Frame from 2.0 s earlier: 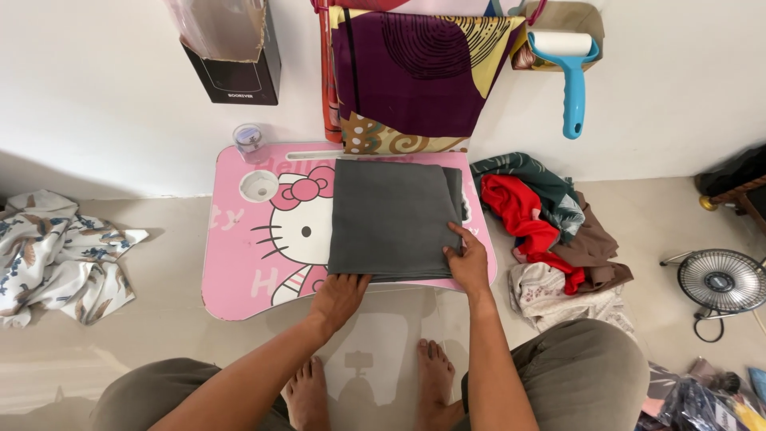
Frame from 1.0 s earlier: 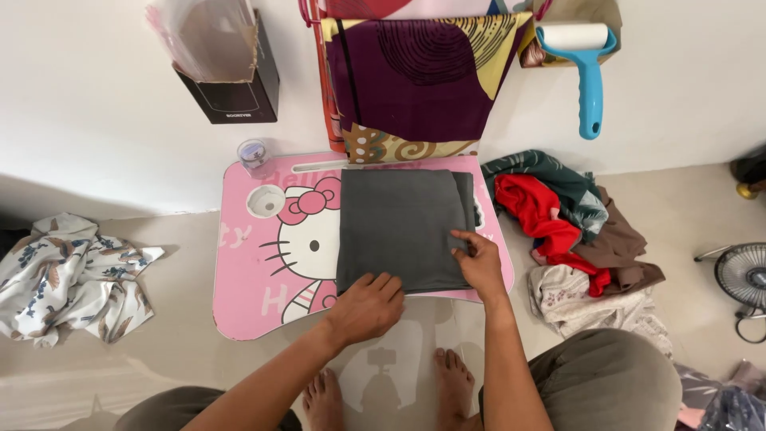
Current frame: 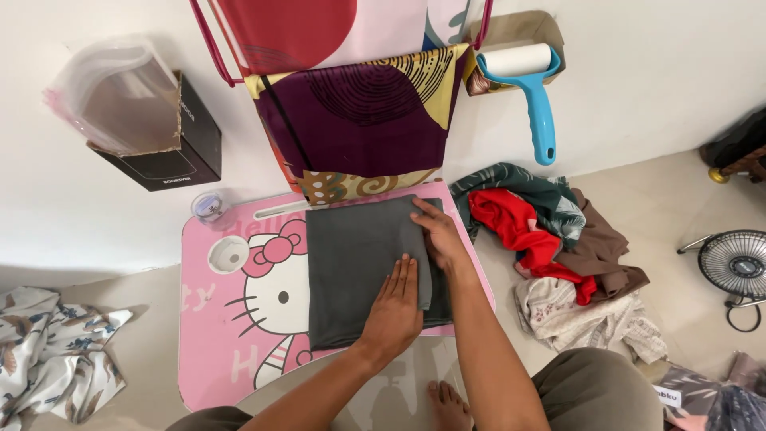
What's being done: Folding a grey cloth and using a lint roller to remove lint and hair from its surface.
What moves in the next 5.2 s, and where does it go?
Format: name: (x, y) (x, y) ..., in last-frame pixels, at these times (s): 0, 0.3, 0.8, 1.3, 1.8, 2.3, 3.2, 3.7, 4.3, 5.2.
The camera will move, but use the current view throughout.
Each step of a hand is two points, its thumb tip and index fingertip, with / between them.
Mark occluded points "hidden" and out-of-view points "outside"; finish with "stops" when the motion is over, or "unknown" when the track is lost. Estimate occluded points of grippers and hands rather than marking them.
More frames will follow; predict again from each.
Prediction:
dark grey cloth: (373, 272) (375, 270) (377, 270) (380, 270) (384, 269) (391, 268) (385, 268) (338, 277) (346, 277) (359, 273)
left hand: (414, 306)/(413, 264) (412, 304)/(407, 262) (408, 304)/(405, 264) (427, 314)/(428, 274) (442, 311)/(447, 279) (448, 312)/(453, 278) (274, 285)/(269, 257) (274, 317)/(258, 293) (269, 331)/(262, 328) (324, 353)/(322, 350)
right hand: (411, 216)/(413, 199) (424, 216)/(425, 200) (417, 213)/(419, 187) (410, 201)/(420, 194) (433, 204)/(438, 193) (447, 207)/(450, 196) (308, 271)/(327, 243) (337, 345)/(319, 302) (405, 347)/(370, 322) (329, 364)/(327, 318)

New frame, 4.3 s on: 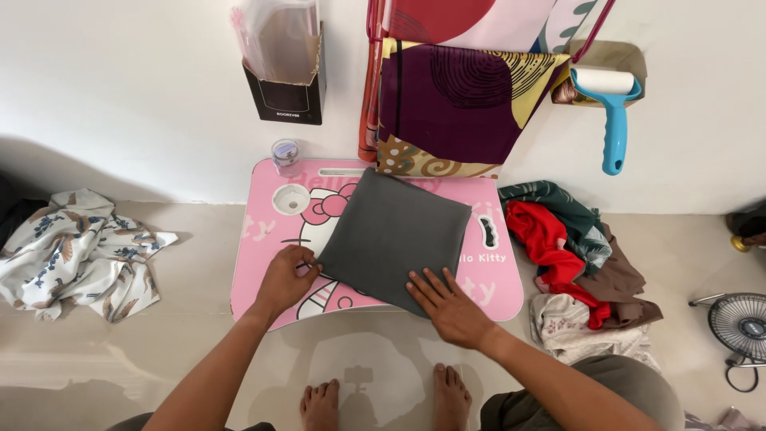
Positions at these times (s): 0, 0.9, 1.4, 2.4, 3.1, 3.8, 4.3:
dark grey cloth: (397, 241) (415, 236) (412, 241) (415, 237) (414, 238) (396, 251) (392, 247)
left hand: (320, 271)/(313, 267) (370, 299)/(368, 296) (372, 283)/(365, 270) (351, 219)/(347, 198) (409, 333)/(402, 281) (332, 311)/(357, 292) (333, 304)/(344, 289)
right hand: (436, 315)/(410, 285) (370, 311)/(378, 270) (369, 317)/(381, 275) (379, 327)/(361, 290) (430, 275)/(438, 245) (437, 314)/(429, 274) (457, 298)/(439, 283)

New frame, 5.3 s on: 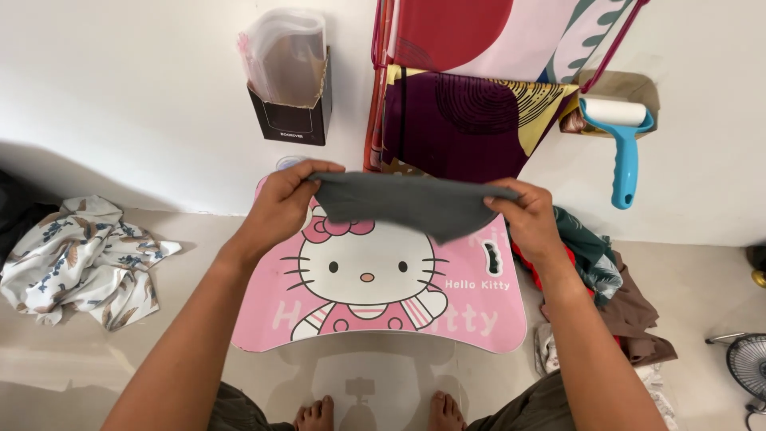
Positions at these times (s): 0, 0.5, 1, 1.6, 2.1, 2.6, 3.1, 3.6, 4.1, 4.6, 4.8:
dark grey cloth: (407, 204) (382, 272) (383, 272) (380, 261) (378, 250) (378, 255) (377, 261) stops
blue lint roller: (624, 140) (624, 140) (624, 140) (624, 140) (624, 140) (641, 137) (418, 298) (339, 254) (340, 238) (374, 294) (356, 220)
left hand: (311, 182)/(339, 171) (313, 333)/(335, 329) (369, 318)/(367, 281) (374, 306)/(367, 267) (364, 282)/(364, 259) unknown
right hand: (487, 200)/(482, 192) (446, 336)/(433, 321) (417, 292)/(413, 269) (421, 288)/(432, 259) (571, 220)/(568, 215) (639, 158)/(682, 135) (429, 327)/(436, 296) (342, 270)/(339, 251) (342, 258)/(343, 237) (377, 309)/(379, 285) (359, 236)/(357, 221)

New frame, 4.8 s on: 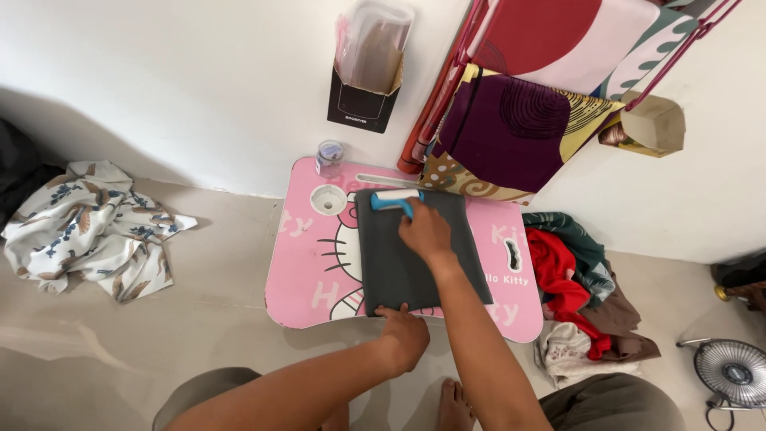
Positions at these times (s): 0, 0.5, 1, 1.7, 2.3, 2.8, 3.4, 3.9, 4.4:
blue lint roller: (405, 207) (447, 298) (431, 210) (467, 262) (483, 283) (457, 280) (442, 261) (407, 242) (419, 291)
left hand: (399, 362)/(413, 331) (422, 362)/(436, 332) (424, 351)/(436, 330) (434, 364)/(458, 327) (435, 355)/(459, 327) (418, 363)/(443, 320) (390, 356)/(398, 333) (380, 365)/(386, 343) (384, 360)/(388, 341)
right hand: (409, 222)/(405, 208) (450, 315)/(452, 293) (432, 227)/(434, 210) (470, 278)/(473, 261) (486, 304)/(489, 283) (460, 298)/(462, 278) (440, 281)/(447, 263) (405, 260)/(410, 242) (419, 310)/(421, 289)

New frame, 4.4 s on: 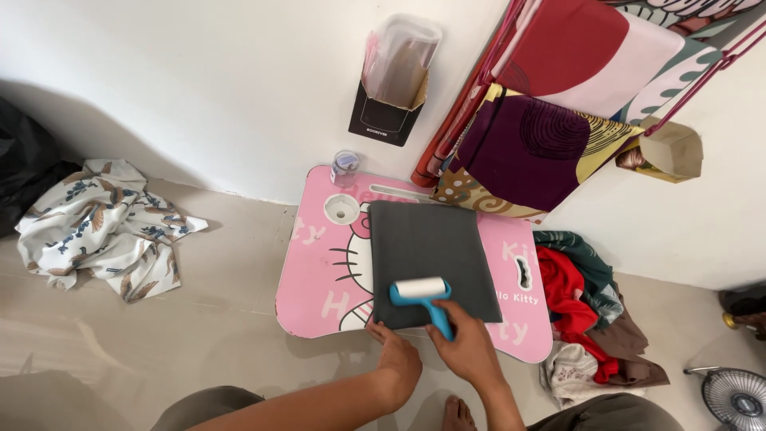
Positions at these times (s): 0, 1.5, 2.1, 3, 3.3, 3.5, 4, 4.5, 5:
blue lint roller: (427, 304) (453, 312) (423, 221) (448, 230) (464, 268) (495, 324) (484, 229) (520, 320) (725, 191)
left hand: (389, 372)/(392, 353) (451, 409)/(453, 380) (409, 375)/(416, 359) (423, 360)/(427, 355) (423, 356)/(427, 352) (442, 350)/(441, 340) (443, 373)/(451, 340) (443, 366)/(440, 345) (450, 342)/(443, 342)
right hand: (427, 324)/(429, 302) (460, 338)/(457, 311) (421, 239)/(425, 222) (448, 249)/(452, 230) (468, 290)/(469, 265) (502, 341)/(500, 320) (481, 250)/(490, 232) (527, 342)/(524, 318) (704, 225)/(723, 203)

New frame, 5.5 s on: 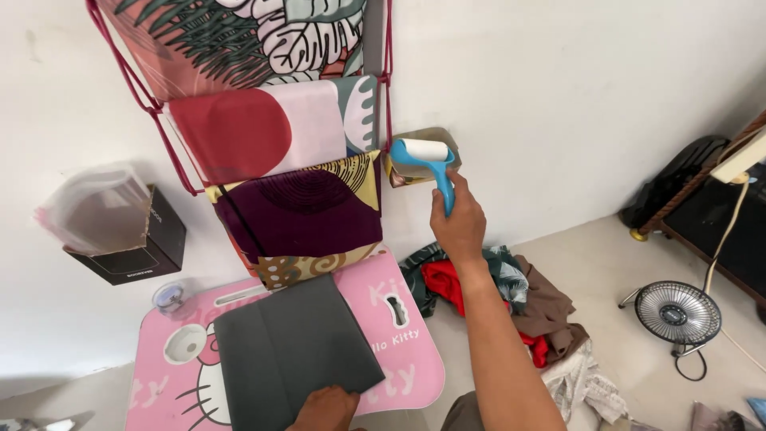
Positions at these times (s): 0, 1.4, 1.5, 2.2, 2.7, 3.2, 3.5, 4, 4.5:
dark grey cloth: (294, 352) (268, 407) (270, 407) (260, 412) (267, 404) (278, 398) (282, 379) (281, 382) (283, 386)
blue lint roller: (437, 171) (437, 188) stops
left hand: outside/(348, 413) outside outside outside outside/(246, 426) outside/(241, 427) (234, 402)/(234, 412) (234, 404)/(230, 410) (234, 406)/(225, 416)
right hand: (436, 193)/(445, 175) (372, 426)/(334, 408) (373, 430)/(339, 410) outside/(368, 427) (383, 406)/(333, 394) (374, 391)/(359, 383) (356, 355)/(360, 361) (353, 359)/(360, 360) (356, 355)/(363, 355)

